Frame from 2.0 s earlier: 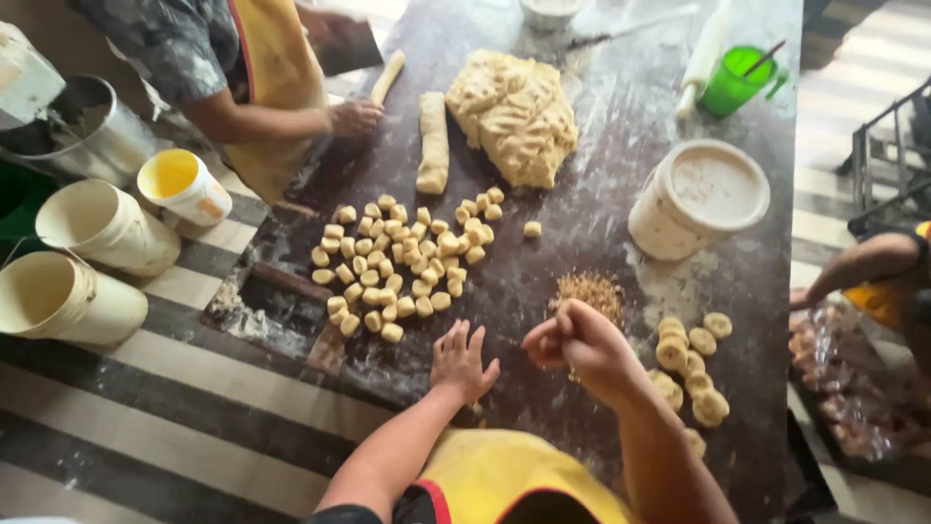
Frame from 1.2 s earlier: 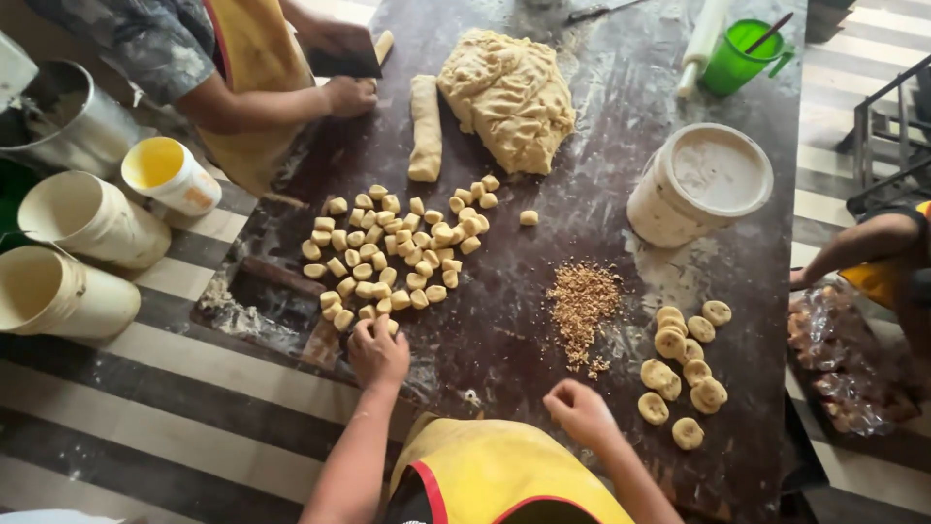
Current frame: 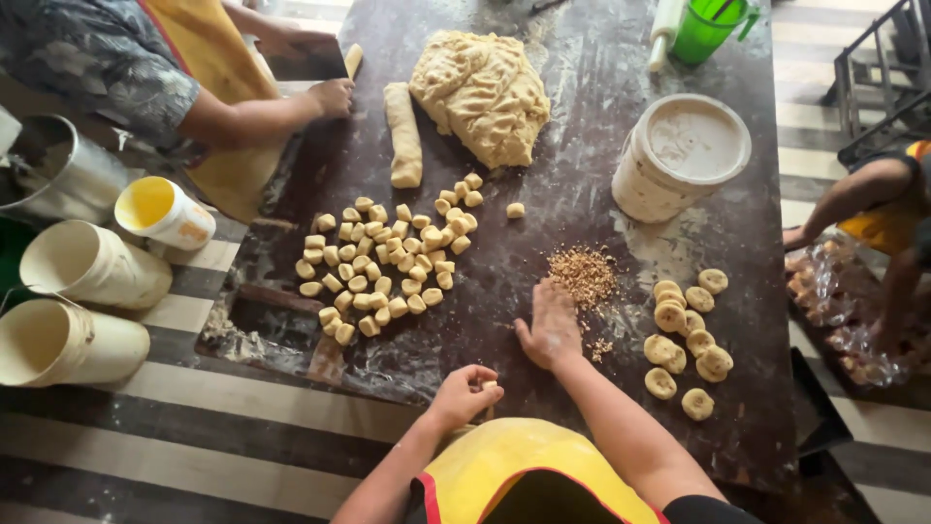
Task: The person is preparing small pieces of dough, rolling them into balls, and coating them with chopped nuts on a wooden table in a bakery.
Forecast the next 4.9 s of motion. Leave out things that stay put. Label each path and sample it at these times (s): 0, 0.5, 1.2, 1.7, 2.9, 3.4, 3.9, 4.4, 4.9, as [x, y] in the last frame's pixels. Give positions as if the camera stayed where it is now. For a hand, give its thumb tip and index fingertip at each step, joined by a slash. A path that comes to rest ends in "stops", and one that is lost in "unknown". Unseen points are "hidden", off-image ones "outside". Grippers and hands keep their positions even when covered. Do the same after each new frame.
small dough piece: [489, 386] [488, 317] [503, 293] [503, 331] [506, 353] [583, 322] hidden hidden hidden
left hand: [497, 388]/[493, 379] [495, 337]/[489, 318] [505, 312]/[502, 297] [509, 348]/[510, 328] [475, 317]/[475, 309] [466, 329]/[462, 321] [447, 298]/[444, 293] [419, 284]/[409, 274] [429, 298]/[424, 283]
right hand: [519, 320]/[545, 282] [556, 379]/[562, 348] [589, 390]/[585, 380] [589, 393]/[585, 381] [500, 348]/[504, 329] [570, 329]/[564, 313] [651, 330]/[652, 320] [444, 297]/[433, 273] [459, 322]/[455, 311]

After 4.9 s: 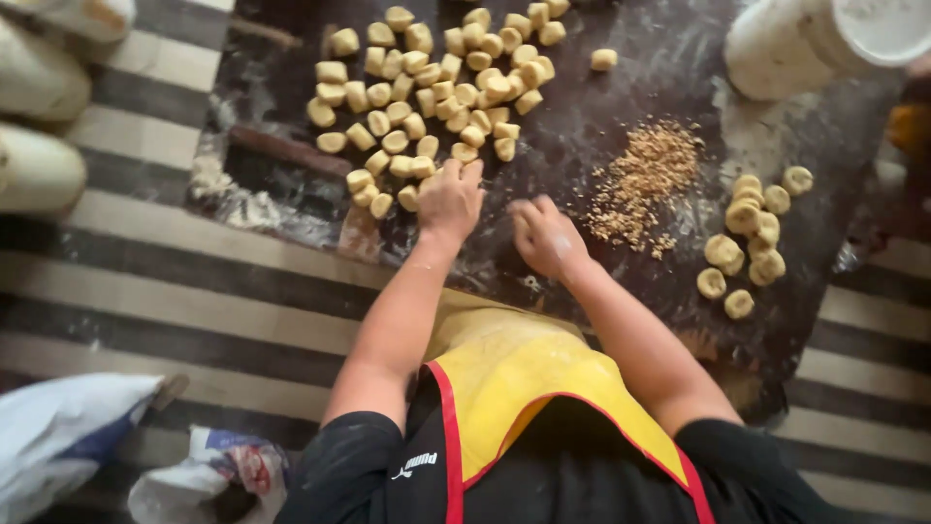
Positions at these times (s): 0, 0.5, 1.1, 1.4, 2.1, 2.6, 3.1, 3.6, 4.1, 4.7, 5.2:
small dough piece: hidden [523, 245] [524, 250] [525, 252] [526, 259] [527, 265] [523, 255] [783, 170] [798, 266] stops
small dough piece: hidden [603, 288] [594, 230] [583, 279] [577, 280] [571, 280] [603, 289] [820, 284] [788, 312] stops
left hand: [479, 185]/[475, 165] [525, 245]/[528, 234] [579, 229]/[579, 223] [529, 258]/[530, 243] [550, 228]/[531, 181] [525, 243]/[523, 216] [532, 259]/[534, 241] [841, 207]/[863, 170] [739, 399]/[755, 396] [588, 316]/[581, 293] [455, 215]/[455, 204]
right hand: [517, 223]/[513, 207] [604, 299]/[613, 281] [601, 243]/[608, 230] [594, 284]/[600, 273] [567, 249]/[606, 215] [601, 282]/[606, 270] [643, 308]/[649, 290] [862, 320]/[872, 306] [675, 363]/[688, 356] [625, 281]/[623, 267] [477, 173]/[487, 153]

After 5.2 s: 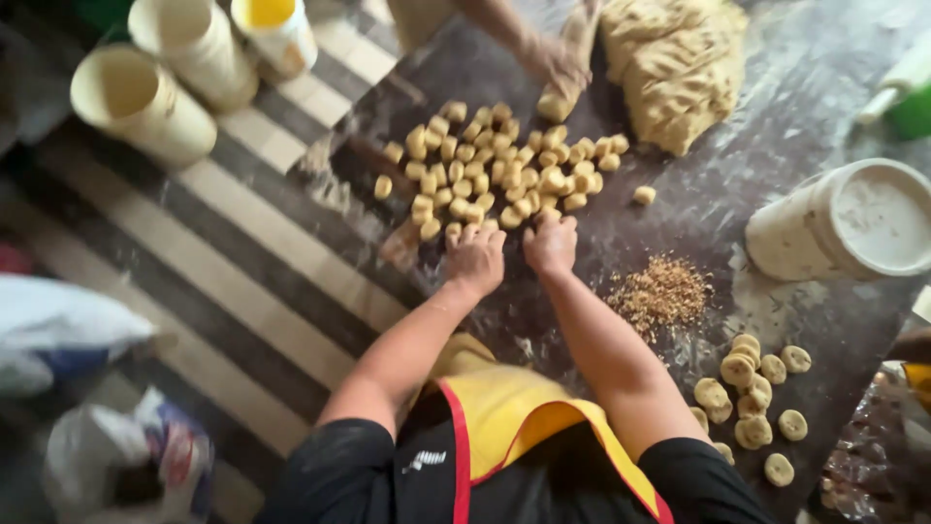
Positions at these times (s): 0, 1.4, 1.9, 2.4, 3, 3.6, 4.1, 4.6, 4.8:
small dough piece: hidden [504, 309] [519, 310] [529, 315] [542, 322] [540, 320] stops
small dough piece: hidden hidden hidden [559, 347] [579, 359] [606, 331] [585, 364] stops
small dough piece: [548, 217] [544, 277] [544, 277] [538, 237] [510, 213] hidden hidden hidden hidden
left hand: [498, 248]/[501, 241] [508, 318]/[512, 304] [524, 316]/[527, 308] [545, 242]/[544, 234] [546, 324]/[555, 310] [593, 323]/[588, 322] [551, 325]/[556, 306] [587, 297]/[581, 247] [592, 292]/[584, 241]
right hand: [526, 227]/[538, 216] [544, 335]/[547, 306] [549, 352]/[543, 328] [557, 374]/[558, 335] [580, 367]/[580, 346] [607, 343]/[607, 332] [573, 371]/[598, 332] [584, 318]/[622, 294] [585, 348]/[611, 330]

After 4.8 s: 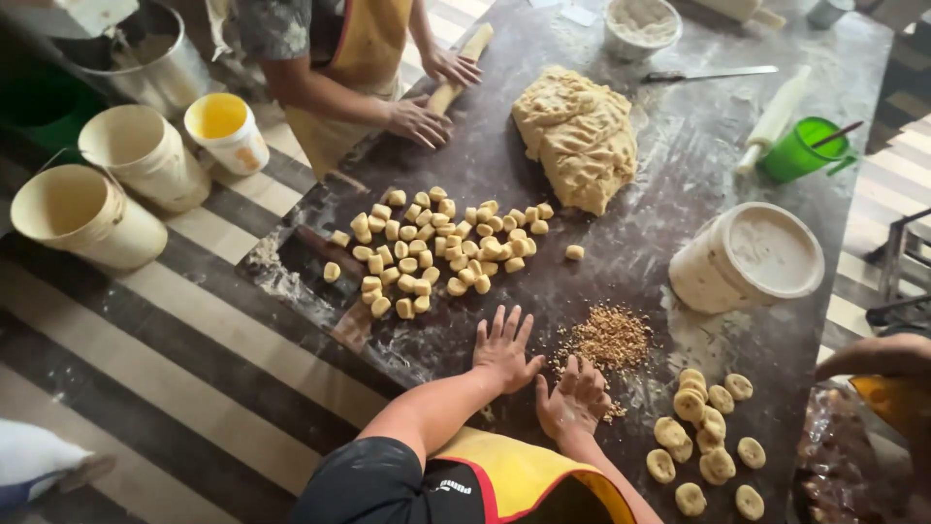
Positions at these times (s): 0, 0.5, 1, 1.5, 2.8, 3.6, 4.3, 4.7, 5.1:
small dough piece: [495, 391] [493, 389] [499, 389] [517, 444] [721, 451] stops
small dough piece: [543, 433] [540, 431] [543, 448] [606, 470] [734, 479] stops
small dough piece: [575, 252] [575, 252] [575, 252] [575, 252] [575, 252] [575, 252] [575, 252] [558, 274] [543, 294]
left hand: [541, 362]/[528, 314] [492, 394]/[495, 378] [499, 377]/[505, 374] [528, 445]/[538, 436] [596, 449]/[604, 428] [457, 297]/[452, 280] [460, 381]/[460, 369] [466, 383]/[459, 368] [463, 388]/[462, 371]
right hand: [544, 419]/[564, 397] [537, 430]/[546, 413] [545, 445]/[547, 432] [612, 472]/[614, 477] [630, 521]/[631, 512] [499, 420]/[512, 443] [515, 363]/[513, 356] [536, 262]/[547, 234] [531, 295]/[538, 292]

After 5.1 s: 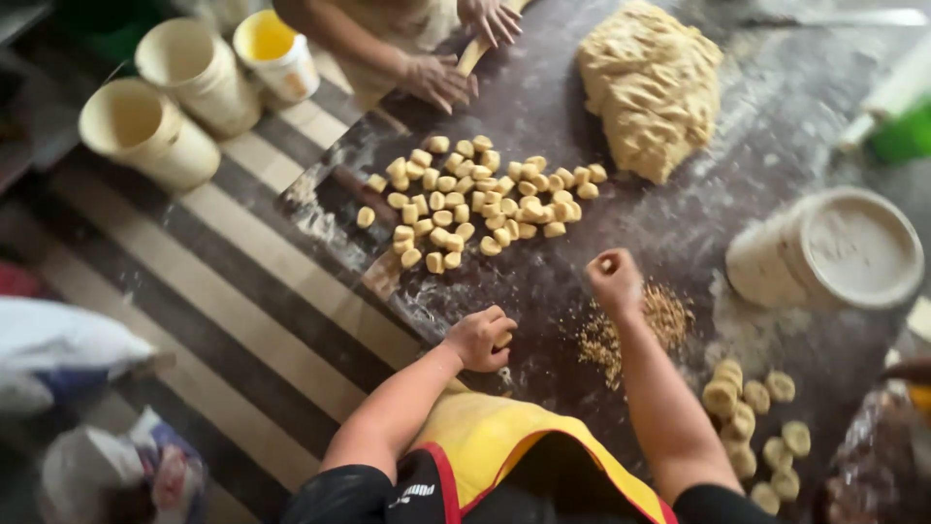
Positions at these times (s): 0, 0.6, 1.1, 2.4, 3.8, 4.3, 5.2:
small dough piece: [502, 339] [497, 357] hidden hidden [508, 345] [515, 343] [772, 472]
small dough piece: [607, 265] [549, 395] hidden [607, 352] [555, 389] [556, 393] [826, 472]
left hand: [509, 349]/[510, 333] [504, 373]/[526, 352] [514, 370]/[532, 354] [596, 336]/[604, 323] [542, 323]/[542, 297] [526, 338]/[530, 331] [782, 489]/[812, 495]
right hand: [592, 262]/[600, 259] [537, 401]/[544, 382] [547, 400]/[554, 382] [598, 353]/[609, 347] [567, 354]/[583, 345] [555, 389]/[566, 393] outside/[721, 515]

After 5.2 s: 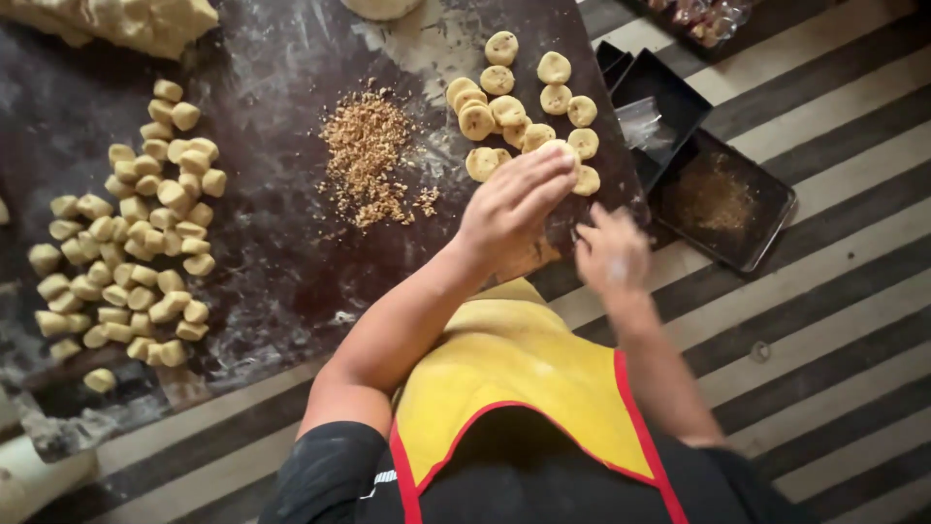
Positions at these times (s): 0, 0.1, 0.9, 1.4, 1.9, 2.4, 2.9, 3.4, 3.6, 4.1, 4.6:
small dough piece: [560, 157] [532, 171] [554, 200] stops
small dough piece: hidden hidden hidden hidden [296, 357] [336, 307] [330, 330] [324, 352] [325, 357] [326, 371] [327, 386]
small dough piece: hidden hidden hidden [221, 245] [297, 243] [369, 241] [436, 239] [404, 327] [405, 325] [408, 319] [411, 313]
left hand: [551, 187]/[562, 170] [547, 230]/[551, 212] [365, 298]/[361, 290] [241, 310]/[233, 311] [303, 358]/[291, 345] [346, 316]/[336, 296] [401, 225]/[400, 225] [332, 350]/[325, 337] [329, 318]/[295, 297] [344, 304]/[299, 283] [302, 344]/[306, 342]
right hand: [581, 240]/[587, 210] [562, 264]/[563, 246] [454, 282]/[442, 267] [247, 284]/[208, 261] [355, 312]/[344, 312] [431, 288]/[426, 279] [431, 244]/[434, 233] [401, 334]/[389, 316] [371, 323]/[363, 295] [375, 309]/[372, 265] [415, 317]/[408, 293]

